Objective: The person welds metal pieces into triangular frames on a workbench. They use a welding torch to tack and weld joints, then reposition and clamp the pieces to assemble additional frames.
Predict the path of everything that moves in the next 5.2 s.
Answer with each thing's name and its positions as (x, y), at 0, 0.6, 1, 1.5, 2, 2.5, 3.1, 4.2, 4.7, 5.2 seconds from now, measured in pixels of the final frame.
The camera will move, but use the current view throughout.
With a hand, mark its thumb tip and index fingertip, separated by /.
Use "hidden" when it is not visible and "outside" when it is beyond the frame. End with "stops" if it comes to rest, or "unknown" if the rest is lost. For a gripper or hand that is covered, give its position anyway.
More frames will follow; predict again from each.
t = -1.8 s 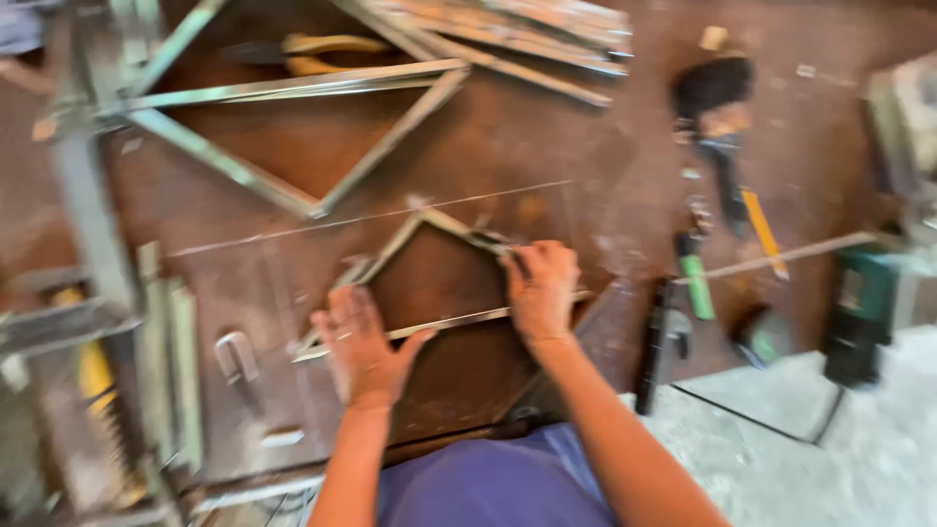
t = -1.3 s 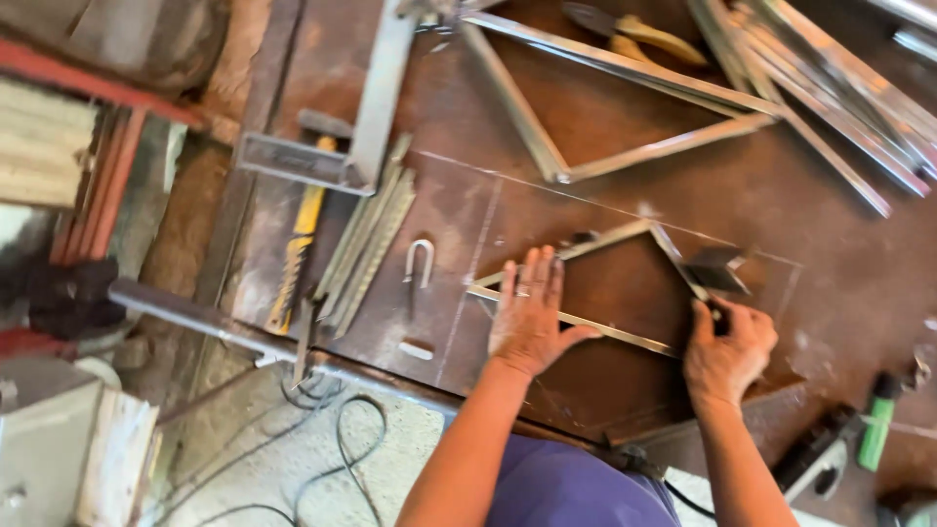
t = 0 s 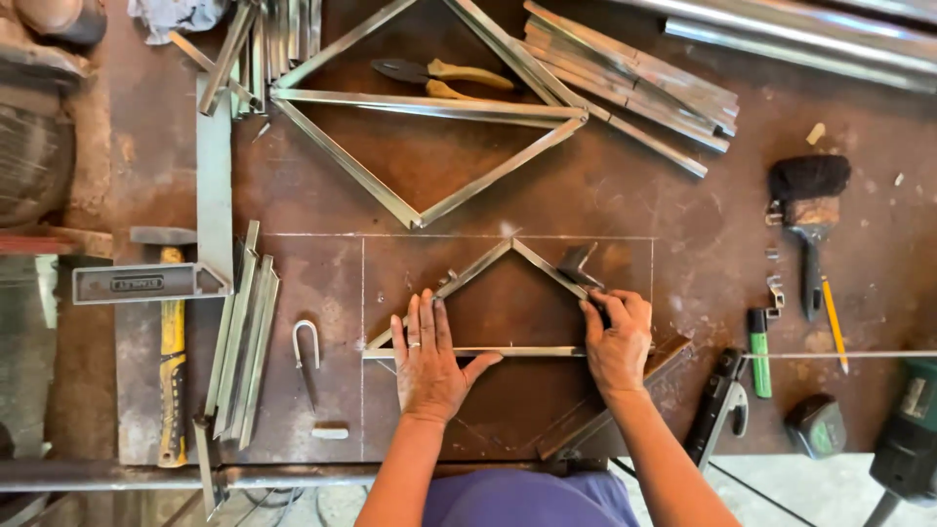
left hand: (503, 361)/(441, 300) (511, 357)/(449, 299) (514, 355)/(448, 301) (510, 352)/(450, 295) (518, 355)/(474, 302) (558, 348)/(545, 270) (554, 359)/(550, 274) (554, 349)/(551, 267) stops
right hand: (581, 301)/(590, 295) (588, 297)/(596, 291) (600, 302)/(609, 290) (588, 296)/(600, 290) (582, 295)/(595, 290) (578, 297)/(590, 293) (573, 296)/(585, 291) (577, 296)/(589, 283) (577, 294)/(591, 287) (584, 291)/(601, 283)

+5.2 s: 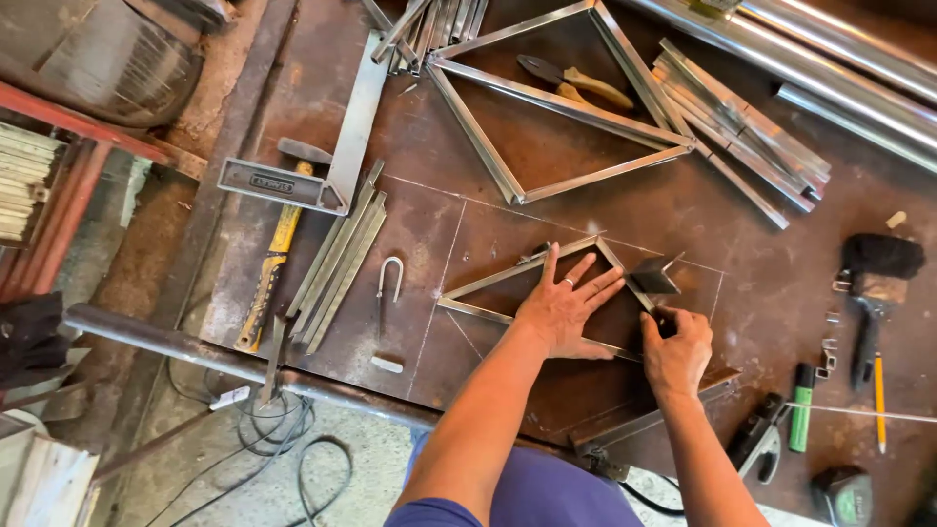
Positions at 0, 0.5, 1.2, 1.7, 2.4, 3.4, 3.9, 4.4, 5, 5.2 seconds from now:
black welding electrode holder with rod: (756, 438) (756, 438) (756, 438) (756, 438) (756, 438) (756, 438) (756, 438) (820, 472) (713, 469) (706, 412)
left hand: (607, 356)/(621, 280) (604, 354)/(619, 281) (608, 352)/(620, 275) (610, 349)/(621, 273) (581, 269)/(602, 258) (565, 297)/(593, 262) (620, 359)/(636, 284) (629, 361)/(636, 285) (622, 359)/(632, 284) (620, 359)/(629, 284)
right hand: (643, 317)/(662, 313) (643, 317)/(661, 313) (656, 330)/(680, 315) (627, 328)/(643, 313) (445, 300)/(448, 300) (517, 319)/(510, 282) (754, 461)/(797, 474) (778, 482)/(786, 483) outside/(711, 476) (701, 479)/(684, 442)

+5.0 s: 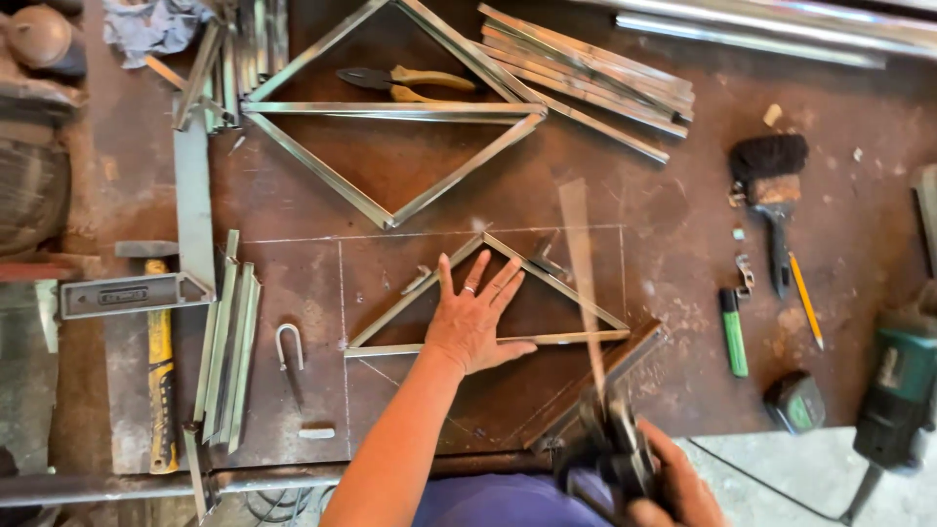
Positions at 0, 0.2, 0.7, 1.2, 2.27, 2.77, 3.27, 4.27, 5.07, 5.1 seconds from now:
black welding electrode holder with rod: (619, 454) (588, 409) (572, 365) (571, 364) (576, 367) hidden hidden (688, 424) (715, 497) (713, 494)
left hand: (532, 345)/(519, 267) (530, 346)/(517, 267) (529, 343)/(515, 266) (529, 341)/(514, 265) (529, 341)/(513, 267) (530, 341)/(519, 267) (541, 343)/(520, 277) (435, 484)/(422, 478) (455, 437)/(442, 422) (459, 427)/(446, 412)
right hand: (637, 507)/(640, 439) (616, 461)/(599, 422) (597, 417)/(580, 404) (596, 413)/(581, 397) (595, 411)/(582, 393) unknown

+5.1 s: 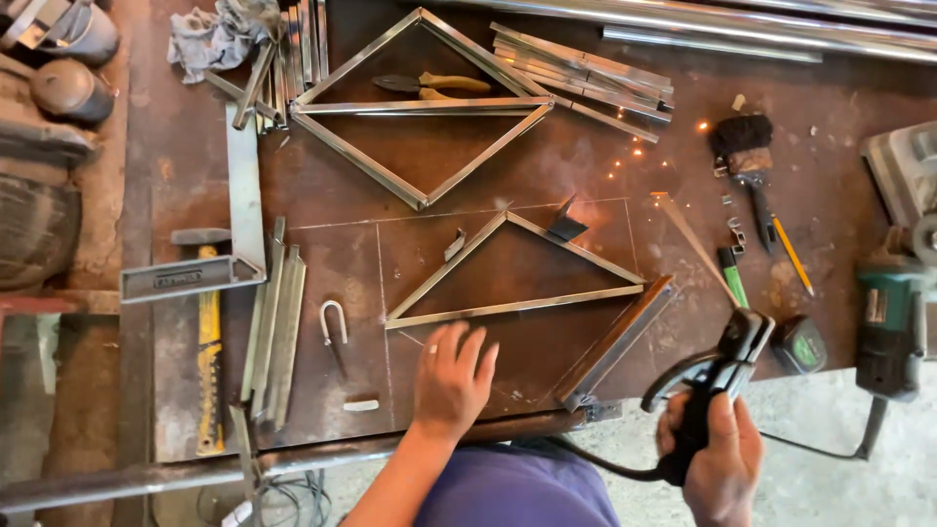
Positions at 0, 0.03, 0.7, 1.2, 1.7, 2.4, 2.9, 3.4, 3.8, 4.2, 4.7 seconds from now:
black welding electrode holder with rod: (717, 388) (715, 388) (690, 282) (693, 310) stops
left hand: (486, 350)/(474, 335) (489, 341)/(478, 325) (464, 285)/(447, 280) (468, 243)/(441, 251) (466, 246)/(435, 240) (456, 240)/(434, 247) (458, 248)/(426, 245) (485, 269)/(476, 246) (489, 264)/(480, 237) (495, 266)/(485, 238) (499, 268)/(489, 239)
right hand: (722, 394)/(692, 392) (718, 393)/(691, 391) (647, 285)/(669, 265) (571, 252)/(584, 241) (520, 294)/(533, 267) (486, 311)/(495, 299) (485, 312)/(490, 296) (485, 309)/(493, 296) (494, 309)/(502, 290) (560, 254)/(577, 240) (562, 253)/(577, 249)

